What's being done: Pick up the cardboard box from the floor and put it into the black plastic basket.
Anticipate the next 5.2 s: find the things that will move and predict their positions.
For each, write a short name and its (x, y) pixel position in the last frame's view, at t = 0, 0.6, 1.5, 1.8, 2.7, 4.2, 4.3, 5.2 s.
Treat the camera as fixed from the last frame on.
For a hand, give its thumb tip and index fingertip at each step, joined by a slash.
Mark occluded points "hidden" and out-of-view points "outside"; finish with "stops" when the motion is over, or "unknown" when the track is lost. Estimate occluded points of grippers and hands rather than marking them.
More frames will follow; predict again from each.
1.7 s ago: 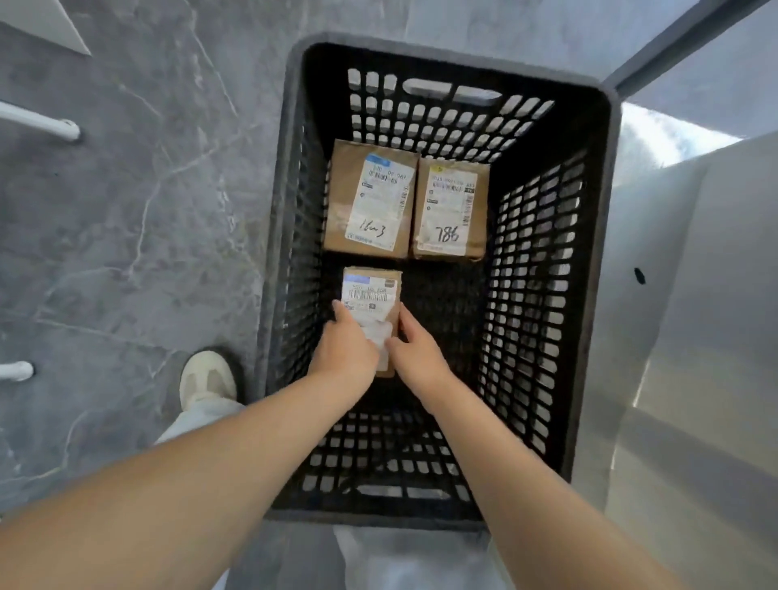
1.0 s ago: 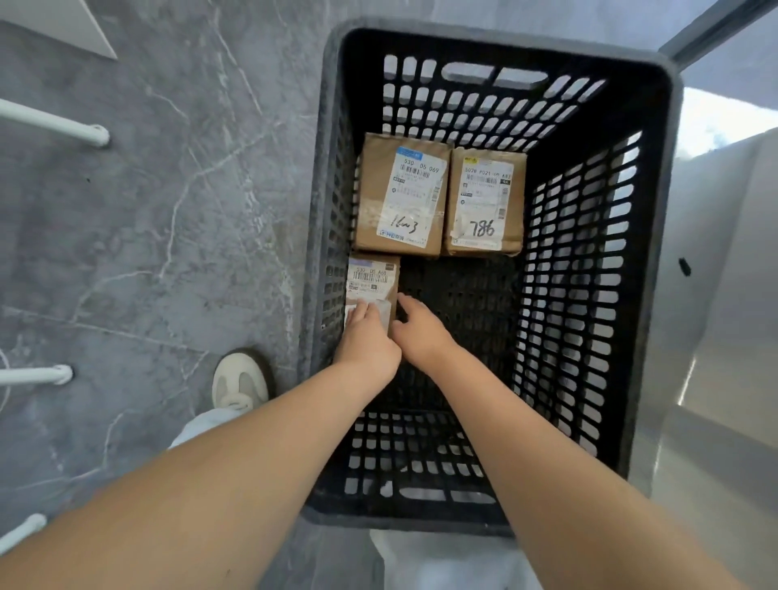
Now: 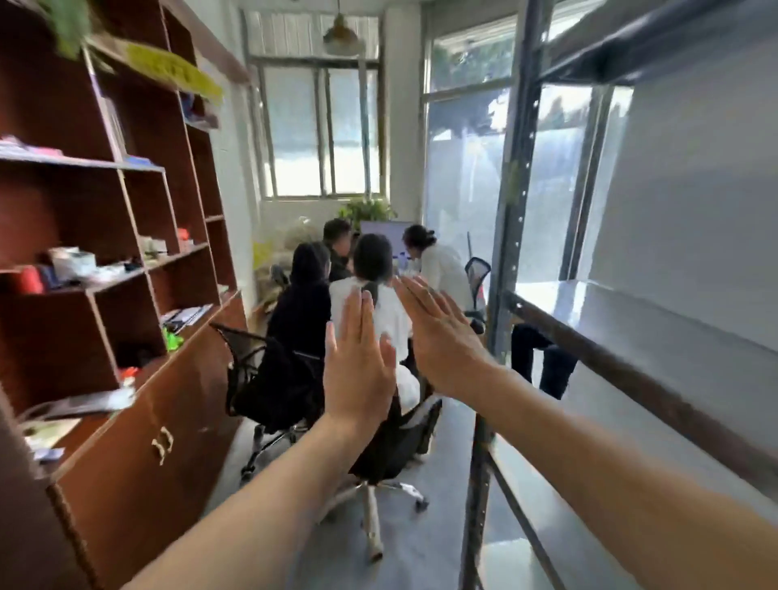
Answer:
left hand: (380, 334)/(362, 294) (446, 257)/(437, 192) unknown
right hand: (421, 328)/(401, 271) (465, 252)/(492, 182) unknown

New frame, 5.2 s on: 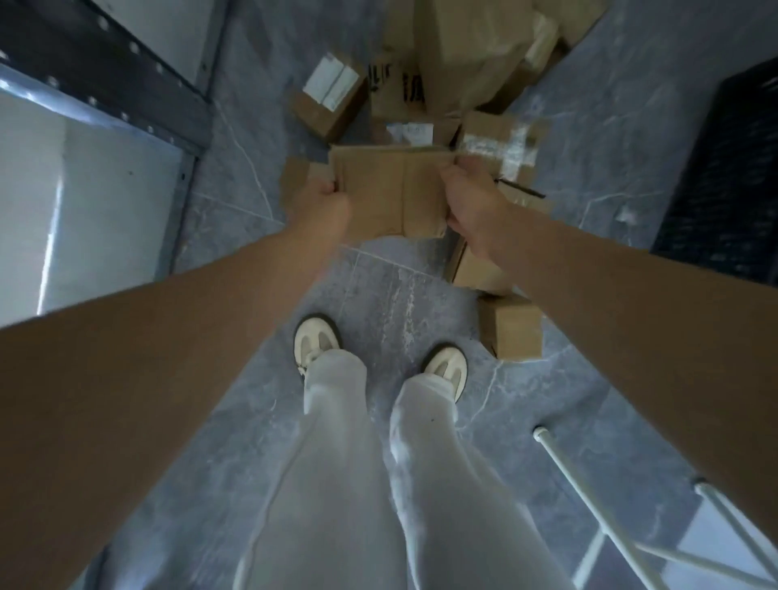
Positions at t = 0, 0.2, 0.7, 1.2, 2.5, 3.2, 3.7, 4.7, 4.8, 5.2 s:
taped cardboard box with printed white label: (391, 192) outside hidden hidden hidden hidden outside outside outside outside
left hand: (346, 210)/(352, 209) outside unknown
right hand: (446, 161)/(450, 159) outside unknown

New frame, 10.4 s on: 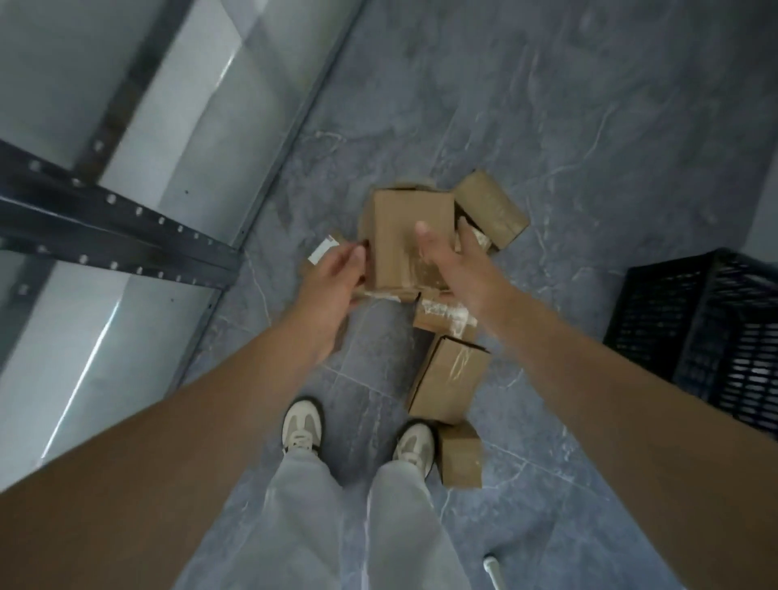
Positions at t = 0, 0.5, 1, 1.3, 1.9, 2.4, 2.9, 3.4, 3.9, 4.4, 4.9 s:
cardboard box with scribbled label marked 7786: (410, 240) hidden hidden hidden hidden hidden hidden outside outside outside outside

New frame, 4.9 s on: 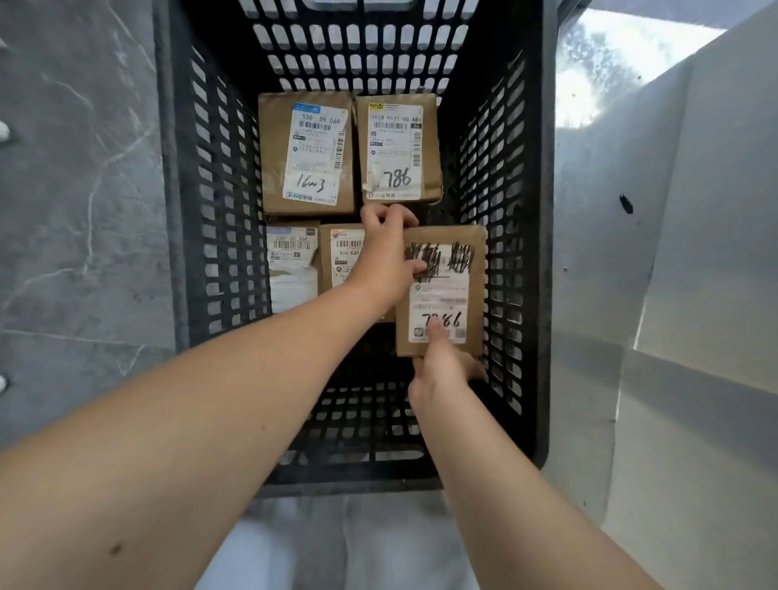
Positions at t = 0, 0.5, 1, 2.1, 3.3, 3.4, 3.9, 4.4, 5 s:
cardboard box with scribbled label marked 7786: (440, 291) (432, 262) (424, 313) stops
left hand: (418, 261)/(414, 220) (395, 279)/(404, 253) outside unknown
right hand: (430, 319)/(461, 345) (423, 308)/(428, 301) unknown

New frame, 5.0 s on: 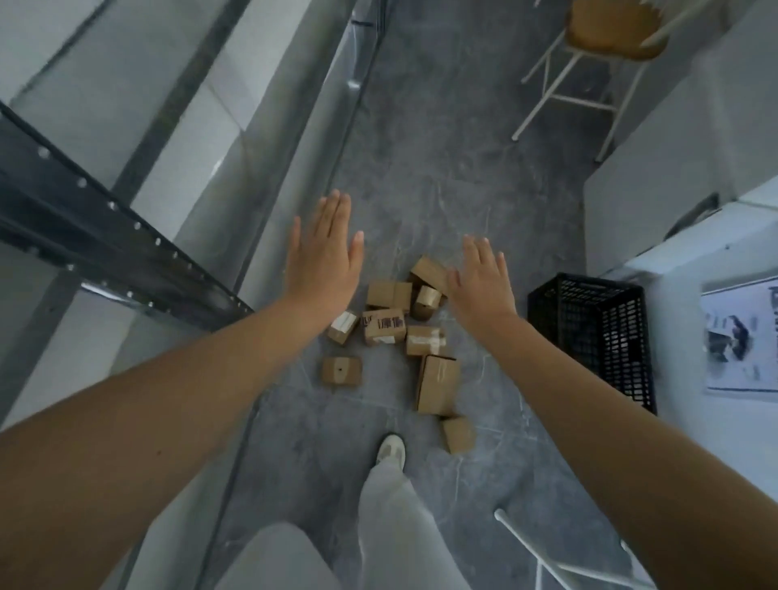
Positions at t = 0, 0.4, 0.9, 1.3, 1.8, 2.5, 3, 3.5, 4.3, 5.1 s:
cardboard box with Chinese print and label marked 50: (383, 326) (383, 326) (384, 324) (376, 305) (326, 231) outside outside outside outside outside
left hand: (358, 228)/(343, 188) (357, 320)/(347, 302) (374, 343)/(368, 334) (355, 328)/(357, 311) (280, 228)/(270, 200) outside unknown
right hand: (456, 265)/(466, 240) (409, 318)/(419, 301) (401, 335)/(403, 329) (391, 310)/(393, 306) (370, 233)/(358, 212) (72, 589)/outside unknown

